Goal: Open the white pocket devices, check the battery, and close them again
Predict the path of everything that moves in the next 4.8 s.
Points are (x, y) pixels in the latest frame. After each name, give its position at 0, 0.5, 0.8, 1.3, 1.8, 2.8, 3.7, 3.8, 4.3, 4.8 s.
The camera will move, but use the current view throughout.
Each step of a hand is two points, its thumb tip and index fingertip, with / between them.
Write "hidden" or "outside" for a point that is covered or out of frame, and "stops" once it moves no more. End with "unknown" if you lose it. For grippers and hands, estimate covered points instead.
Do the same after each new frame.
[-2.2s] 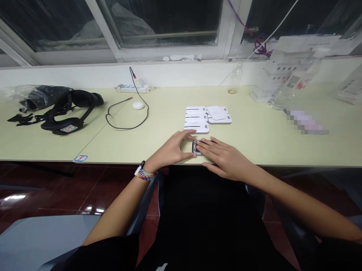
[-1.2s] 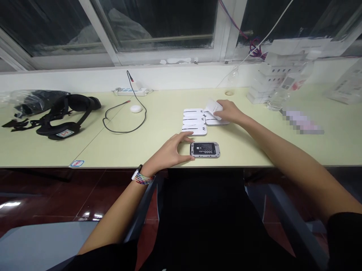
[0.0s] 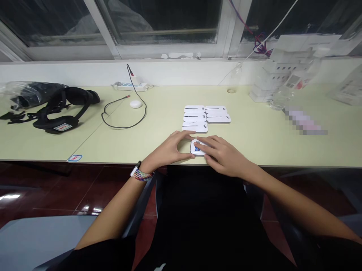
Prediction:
white pocket device: (204, 148) (205, 149) (208, 147) (206, 148) (219, 142) (217, 105) (214, 105) (214, 106) (217, 109) (215, 109)
white pocket device: (218, 119) (218, 119) (218, 119) (218, 119) (218, 119) (218, 119) (219, 121) (220, 123) (221, 130) (221, 131)
white pocket device: (216, 110) (216, 110) (216, 110) (216, 110) (216, 110) (216, 110) (216, 113) (217, 114) (219, 120) (217, 121)
left hand: (196, 155)/(197, 133) (195, 155)/(197, 142) (198, 153)/(199, 142) (194, 150)/(206, 142) (197, 149)/(205, 141) (191, 144)/(196, 136) (202, 114)/(203, 110) (201, 114)/(203, 111) (201, 117)/(204, 114) (202, 118)/(204, 114)
right hand: (206, 155)/(191, 147) (210, 158)/(201, 147) (219, 151)/(207, 133) (220, 150)/(209, 137) (228, 141)/(221, 134) (214, 106)/(212, 103) (210, 111)/(208, 107) (210, 112)/(208, 109) (210, 118)/(209, 114) (211, 119)/(209, 114)

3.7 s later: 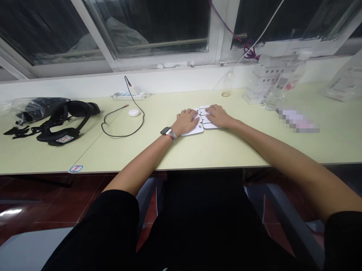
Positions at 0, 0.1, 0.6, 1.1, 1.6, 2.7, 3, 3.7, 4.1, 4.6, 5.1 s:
white pocket device: (213, 125) (214, 127) (215, 134) (215, 135) (215, 135) (208, 147) (208, 150) (208, 152) (207, 153) stops
white device back cover: hidden hidden hidden hidden hidden (209, 147) (209, 149) (209, 151) (209, 151) (210, 152) (209, 139)
white pocket device: (209, 118) (210, 119) (212, 124) stops
left hand: (198, 119)/(200, 115) (198, 119)/(199, 116) (198, 122)/(200, 119) (198, 122)/(200, 119) (198, 119)/(200, 119) (206, 151)/(208, 140) (204, 152)/(208, 144) (207, 160)/(211, 134) (207, 161)/(212, 137) (209, 162)/(207, 122) (210, 160)/(202, 119)
right hand: (206, 116)/(204, 112) (206, 117)/(204, 113) (207, 122)/(205, 118) (207, 123)/(205, 119) (209, 120)/(207, 116) (219, 149)/(210, 141) (226, 155)/(212, 149) (223, 153)/(219, 155) (221, 159)/(212, 152) (220, 159)/(206, 147) (222, 137)/(225, 142)

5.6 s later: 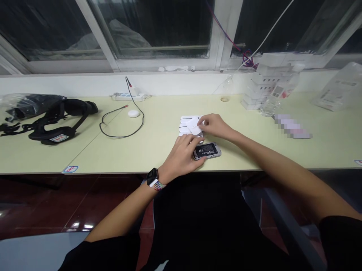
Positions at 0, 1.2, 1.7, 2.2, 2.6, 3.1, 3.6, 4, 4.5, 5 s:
black battery: (206, 151) (207, 156) (208, 153) (210, 147) (226, 150) (230, 149) (230, 149) (230, 149) (224, 148) (212, 146)
left hand: (205, 157)/(206, 138) (198, 160)/(193, 141) (198, 161)/(194, 135) (198, 161)/(195, 135) (198, 161)/(197, 136) stops
right hand: (202, 127)/(198, 127) (202, 154)/(203, 153) (202, 147)/(198, 150) (205, 152)/(204, 148) (235, 153)/(233, 144) (238, 154)/(235, 143) (238, 155)/(235, 143) (238, 155)/(235, 143) (232, 151)/(229, 138) (207, 149)/(204, 142)

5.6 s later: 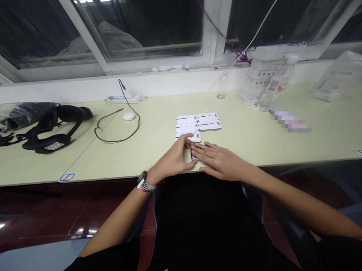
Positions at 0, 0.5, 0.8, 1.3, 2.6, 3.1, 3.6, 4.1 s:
white device back cover: (188, 126) (191, 125) (189, 129) (203, 129) (208, 152) stops
left hand: (197, 161)/(195, 136) (196, 160)/(196, 142) (196, 161)/(198, 144) (197, 161)/(191, 138) (197, 160)/(203, 150) (194, 157)/(206, 146) (195, 158)/(209, 149) (193, 157)/(210, 148)
right hand: (201, 167)/(189, 153) (188, 129)/(187, 126) (187, 133)/(178, 127) (202, 126)/(201, 122) (218, 159)/(208, 147) (215, 160)/(206, 150) stops

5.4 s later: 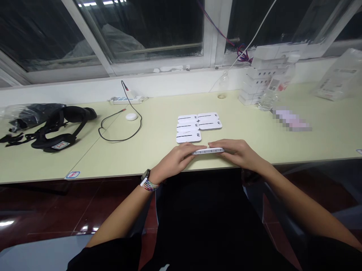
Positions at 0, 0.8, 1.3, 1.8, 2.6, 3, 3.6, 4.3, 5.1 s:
white pocket device: (208, 151) (209, 149) (209, 149) (212, 154) (207, 111) (207, 110) (206, 113) stops
left hand: (197, 155)/(210, 147) (204, 154)/(206, 144) (203, 150)/(204, 142) (202, 152)/(205, 146) (193, 149)/(198, 139) stops
right hand: (219, 153)/(208, 148) (217, 152)/(213, 148) (217, 149)/(215, 142) (214, 163)/(208, 154) (206, 113)/(204, 110) (207, 111)/(202, 107) (205, 114)/(198, 113) (206, 114)/(199, 113) (202, 114)/(198, 112)

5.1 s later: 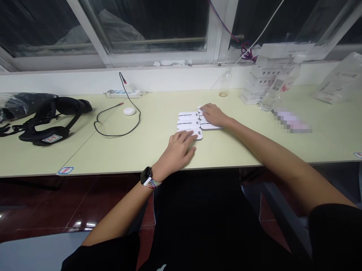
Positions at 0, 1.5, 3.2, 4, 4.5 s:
white pocket device: (210, 126) (213, 135) stops
white pocket device: (208, 118) (209, 125) stops
left hand: (194, 147)/(199, 137) (195, 125)/(199, 118) unknown
right hand: (203, 112)/(198, 110) (203, 119)/(200, 116) (215, 114)/(212, 108) stops

